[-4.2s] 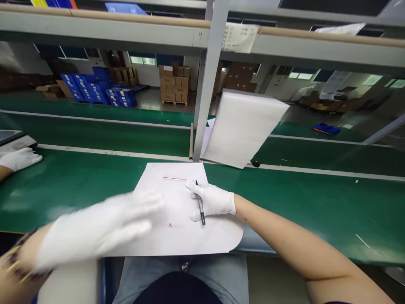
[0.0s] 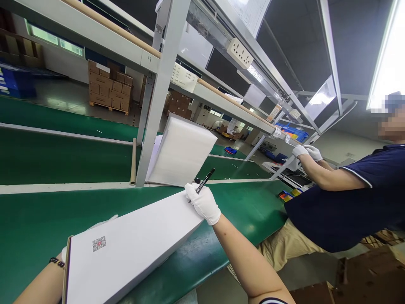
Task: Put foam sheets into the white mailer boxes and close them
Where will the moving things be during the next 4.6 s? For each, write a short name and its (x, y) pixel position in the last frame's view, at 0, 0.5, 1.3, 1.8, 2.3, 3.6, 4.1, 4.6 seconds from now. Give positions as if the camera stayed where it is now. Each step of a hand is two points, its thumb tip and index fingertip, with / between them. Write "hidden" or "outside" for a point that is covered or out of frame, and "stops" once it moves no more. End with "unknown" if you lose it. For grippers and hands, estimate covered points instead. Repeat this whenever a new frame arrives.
white mailer box: (130, 247) (196, 214) (246, 189) (274, 192) (274, 192) hidden hidden hidden
black marker pen: (204, 182) (211, 190) (219, 200) (203, 195) (199, 130) (162, 222) hidden hidden
white foam sheet: hidden hidden hidden hidden (182, 155) (153, 189) hidden hidden

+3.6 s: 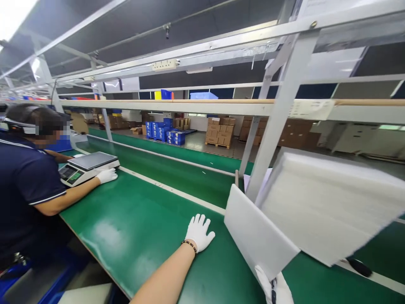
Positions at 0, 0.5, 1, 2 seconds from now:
left hand: (214, 233)/(209, 220) (203, 216)/(205, 212) (197, 209)/(202, 210) (187, 204)/(196, 202)

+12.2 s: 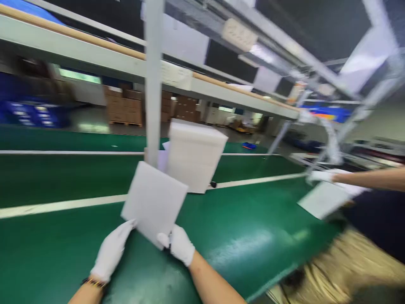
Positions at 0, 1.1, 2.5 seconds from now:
white foam sheet: (154, 203) (162, 200) hidden
left hand: (126, 230)/(136, 225) outside (97, 257)/(103, 238)

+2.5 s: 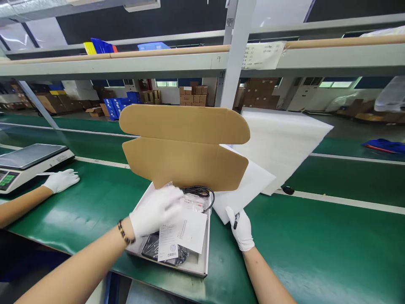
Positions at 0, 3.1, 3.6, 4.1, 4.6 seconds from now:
black marker pen: hidden (194, 246) (219, 214) (231, 214) (217, 212)
white foam sheet: hidden (170, 218) (199, 224) (196, 220) (191, 219)
white mailer box: (177, 207) hidden (190, 200) stops

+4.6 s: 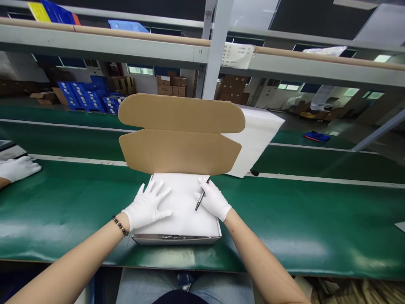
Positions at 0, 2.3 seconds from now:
white foam sheet: (179, 205) (183, 198)
left hand: (171, 213)/(170, 191) (178, 200)/(173, 183)

